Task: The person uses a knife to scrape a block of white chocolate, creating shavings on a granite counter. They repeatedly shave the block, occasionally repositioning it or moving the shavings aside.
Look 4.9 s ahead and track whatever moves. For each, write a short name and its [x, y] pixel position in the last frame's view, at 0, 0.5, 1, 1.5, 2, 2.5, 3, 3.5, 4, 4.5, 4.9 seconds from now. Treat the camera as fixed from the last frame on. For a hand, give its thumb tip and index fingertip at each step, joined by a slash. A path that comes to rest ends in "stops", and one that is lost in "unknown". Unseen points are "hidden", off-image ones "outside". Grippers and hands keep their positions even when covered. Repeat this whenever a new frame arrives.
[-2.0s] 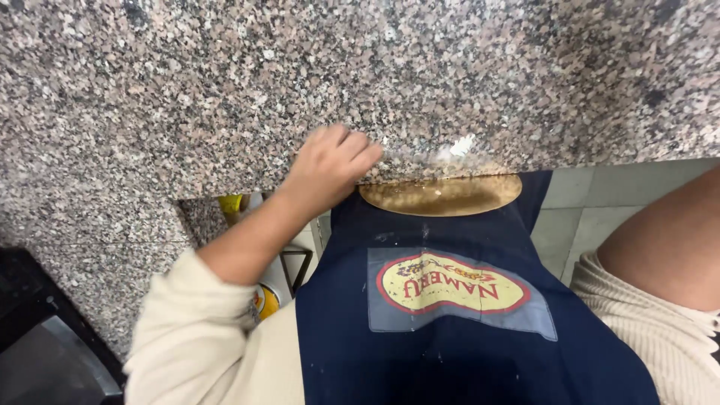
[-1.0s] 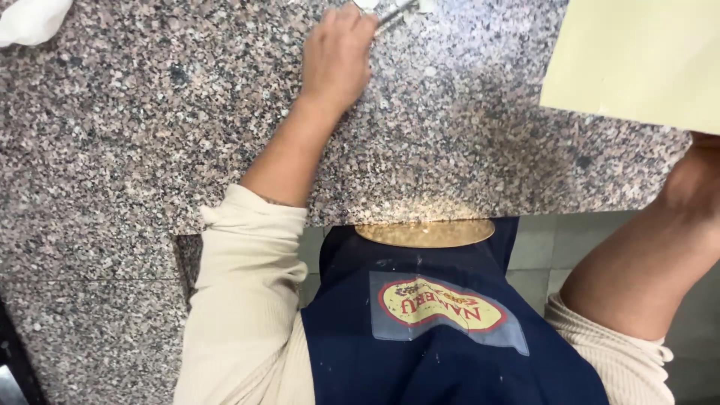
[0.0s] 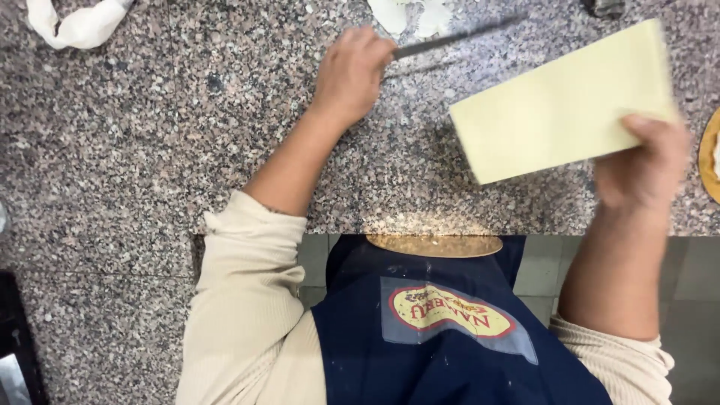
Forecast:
long steel palette knife: [439, 43] [425, 110] [451, 80] [439, 111] [421, 126] [431, 126] [429, 150] [432, 172] [420, 172] [415, 117] [409, 142]
white chocolate block: [565, 104] [485, 152] [447, 166] [441, 164] stops
left hand: [385, 55]/[393, 50] [386, 154]/[394, 150] [421, 107]/[426, 103] [399, 141]/[387, 113] [384, 125]/[356, 120] [397, 126]/[365, 131] [398, 145]/[368, 150] [402, 172]/[376, 174] [392, 173]/[363, 178] [381, 127]/[354, 141] [375, 145]/[346, 150]
right hand: [633, 121]/[630, 71] [562, 128]/[535, 128] [463, 202]/[477, 204] [509, 113]/[524, 81] [465, 131]/[488, 136] [467, 133]/[498, 145] [467, 166]/[493, 179] [471, 190]/[498, 207] [453, 185]/[475, 199] [449, 132]/[476, 151] [447, 153]/[477, 168]

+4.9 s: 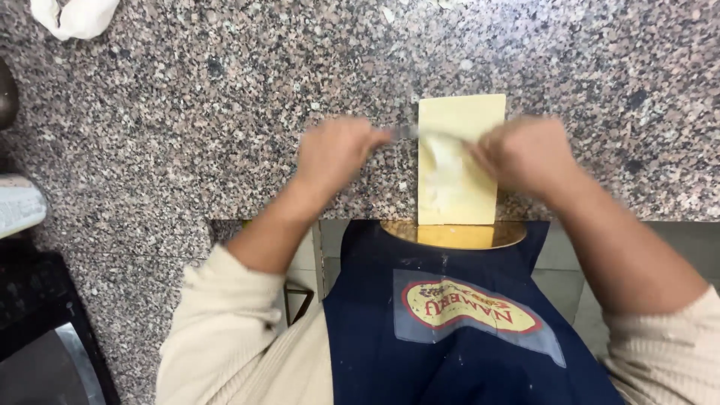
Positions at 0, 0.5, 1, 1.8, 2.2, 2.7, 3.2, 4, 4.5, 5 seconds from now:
long steel palette knife: [428, 134] [430, 168] [445, 143] [395, 20] hidden hidden hidden hidden outside outside
left hand: [391, 140]/[360, 145] [401, 170]/[372, 177] [414, 151]/[384, 163] [346, 53]/[327, 69] outside outside outside outside outside [393, 46]/[399, 34]
right hand: [470, 146]/[504, 161] [473, 179]/[501, 191] [485, 160]/[511, 176] [533, 84]/[550, 104] [526, 78]/[543, 99] [528, 74]/[542, 94] [532, 70]/[545, 90] [533, 69]/[547, 90] [538, 69]/[552, 89] [543, 71]/[552, 71]

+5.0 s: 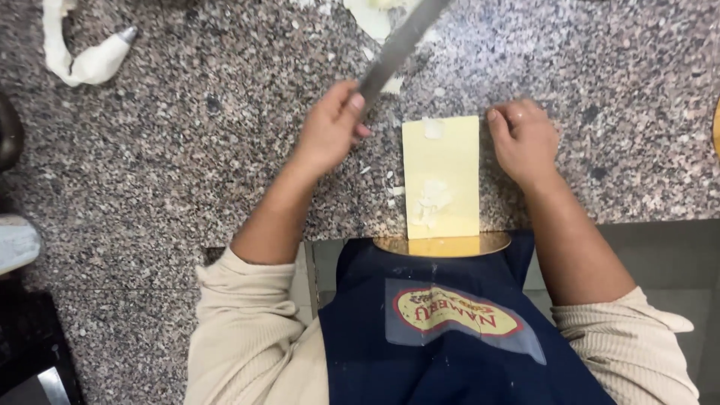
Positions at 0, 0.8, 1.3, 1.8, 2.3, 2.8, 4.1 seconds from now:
long steel palette knife: [396, 51] [377, 177] [379, 161] [383, 119] [331, 40] [410, 82] [304, 70]
left hand: [357, 97]/[363, 88] [333, 204]/[346, 184] [332, 189]/[349, 167] [340, 160]/[346, 134] [309, 85]/[318, 77] [379, 142]/[386, 132] [307, 127]/[312, 115]
right hand: [491, 116]/[499, 116] [488, 133]/[492, 118] [455, 112]/[442, 94] [484, 104]/[473, 86] [470, 126]/[467, 103] [518, 124]/[516, 101] [476, 143]/[466, 132]

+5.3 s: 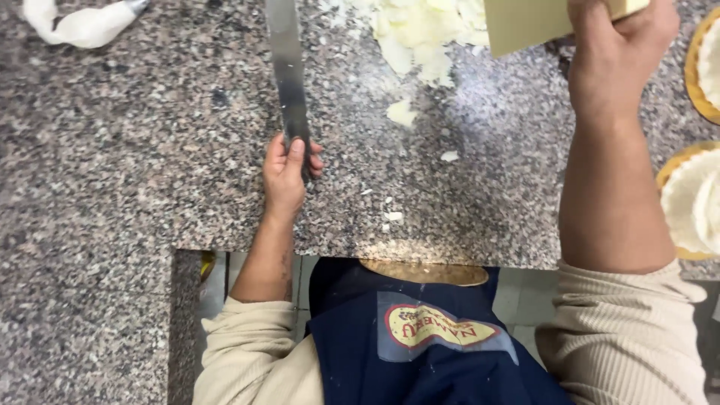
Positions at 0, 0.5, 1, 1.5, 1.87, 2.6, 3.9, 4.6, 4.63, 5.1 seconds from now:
long steel palette knife: [288, 79] [301, 74] [380, 186] [368, 165] [378, 128] [475, 118] [405, 118] [402, 130] [407, 131] [399, 198]
white chocolate block: [546, 17] [576, 69] [586, 113] [558, 123] [563, 115] [596, 106] [462, 163] [445, 200] [444, 200] [432, 227]
left hand: [297, 140]/[305, 141] [299, 140]/[307, 138] [327, 201]/[331, 188] [312, 173]/[331, 164] [323, 154]/[344, 144] [414, 129]/[433, 122] [390, 165]/[380, 160] [372, 164]/[375, 148] [373, 164]/[377, 148] [353, 202]/[354, 195]
right hand: [587, 4]/[594, 10] [596, 75]/[606, 62] [631, 111]/[621, 99] [589, 135]/[573, 134] [609, 133]/[581, 125] [616, 115]/[630, 110] [503, 152]/[503, 136] [454, 185]/[465, 157] [445, 188]/[453, 158] [452, 199]/[457, 162]

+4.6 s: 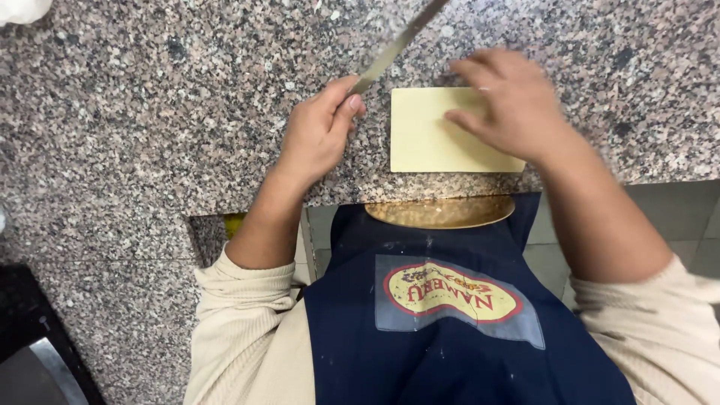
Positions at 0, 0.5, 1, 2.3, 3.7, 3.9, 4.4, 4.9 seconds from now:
long steel palette knife: [394, 47] [395, 136] [401, 174] [409, 167] [408, 153] [410, 80] hidden hidden
white chocolate block: [457, 129] [443, 164] [450, 154] stops
clump of white chocolate shavings: hidden hidden hidden hidden [415, 150] [410, 78] hidden hidden
left hand: [354, 99]/[359, 77] [339, 149]/[341, 140] [359, 180]/[335, 188] [362, 170]/[356, 172] [361, 157]/[331, 162] [352, 95]/[320, 108] outside outside
right hand: [453, 116]/[462, 74] [462, 129]/[467, 80] [452, 176]/[466, 173] [448, 174]/[470, 176] [462, 152]/[483, 145] [527, 46]/[531, 74] [523, 38]/[539, 60] [527, 37]/[539, 53]

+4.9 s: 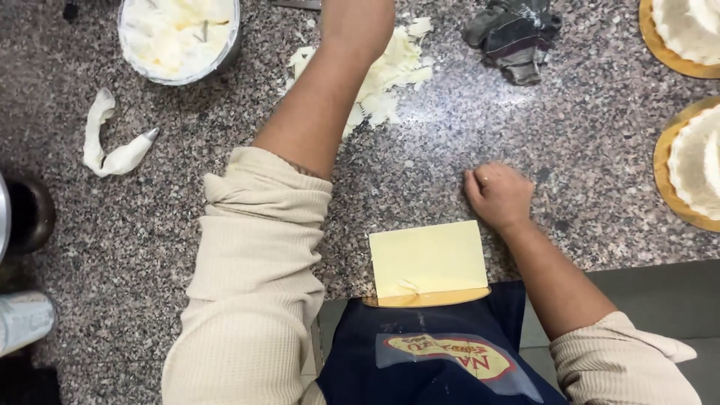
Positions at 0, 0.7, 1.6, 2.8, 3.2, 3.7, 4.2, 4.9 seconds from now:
long steel palette knife: hidden [386, 24] [286, 157] [282, 159] [280, 157] [316, 266] [379, 199] [349, 175]
white chocolate block: [428, 260] [428, 260] [420, 267] [411, 94] [423, 66] [553, 163] [546, 184] [445, 224]
left hand: [371, 11]/[372, 12] [356, 91]/[350, 100] [309, 209]/[322, 221] [300, 210]/[316, 220] [295, 208]/[315, 212] [274, 294]/[277, 285] [331, 217]/[342, 212] [311, 212]/[310, 206]
right hand: [468, 171]/[480, 182] [462, 167]/[474, 176] [425, 248]/[419, 219] [414, 91]/[428, 84] [433, 47]/[448, 45] [542, 200]/[543, 196] [560, 203]/[563, 197] [452, 270]/[451, 271]

